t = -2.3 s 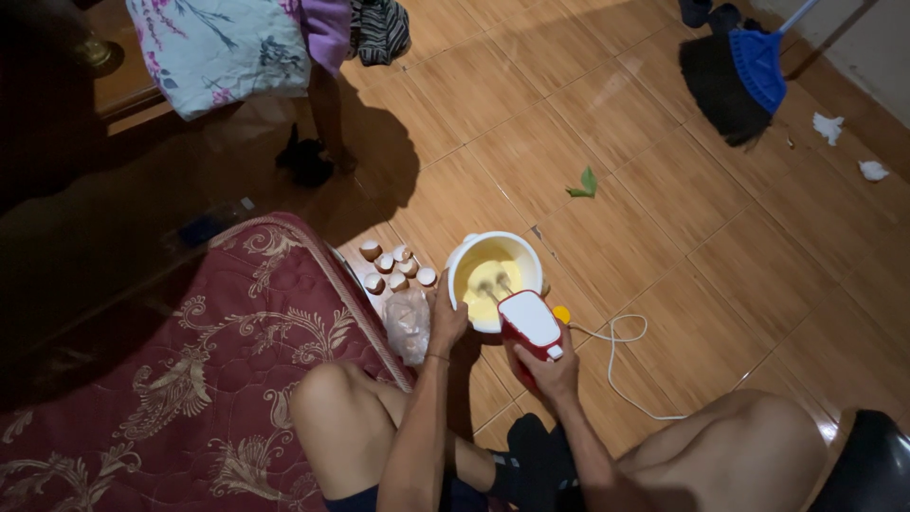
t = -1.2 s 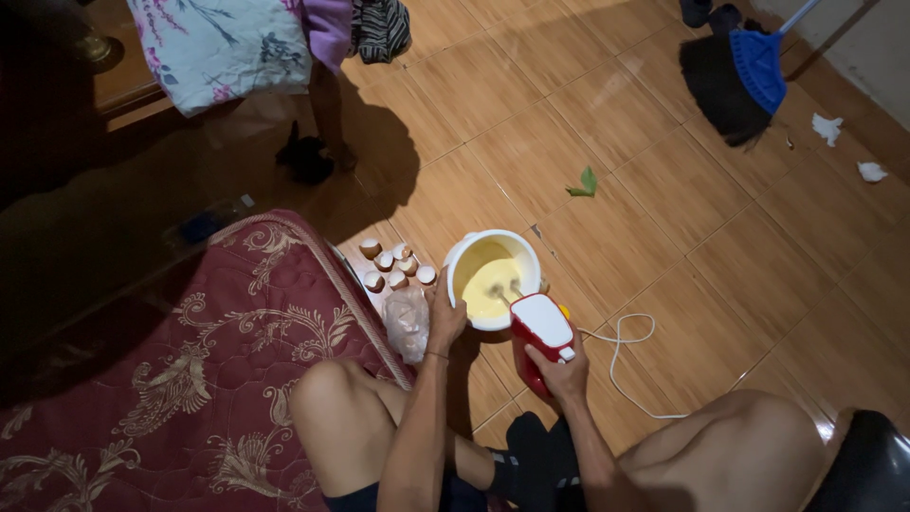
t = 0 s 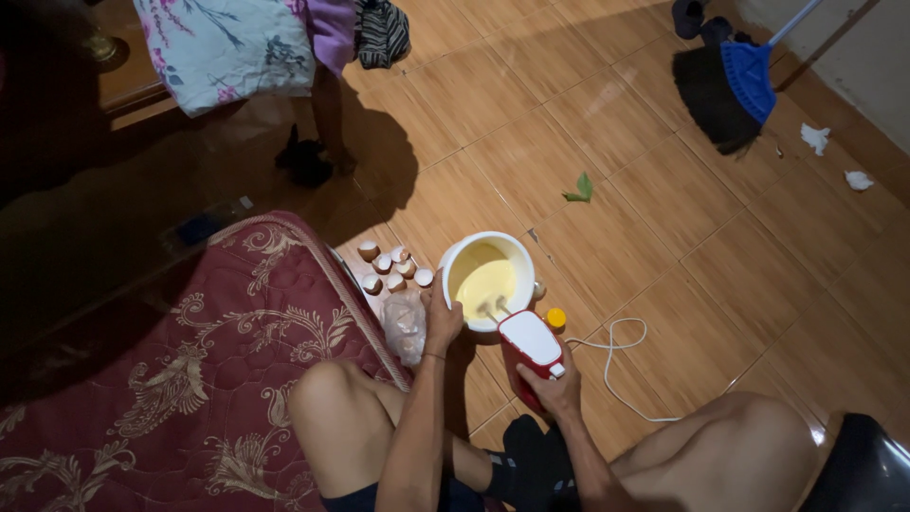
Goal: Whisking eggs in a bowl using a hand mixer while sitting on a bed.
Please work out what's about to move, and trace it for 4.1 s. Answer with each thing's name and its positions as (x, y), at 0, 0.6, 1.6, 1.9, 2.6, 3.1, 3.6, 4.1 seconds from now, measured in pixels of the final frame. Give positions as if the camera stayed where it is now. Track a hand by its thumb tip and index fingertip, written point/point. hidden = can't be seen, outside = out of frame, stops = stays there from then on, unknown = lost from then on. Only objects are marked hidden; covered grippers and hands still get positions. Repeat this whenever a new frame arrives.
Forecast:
right hand: (519, 366)/(551, 337) (516, 368)/(545, 335) (510, 366)/(536, 329) stops

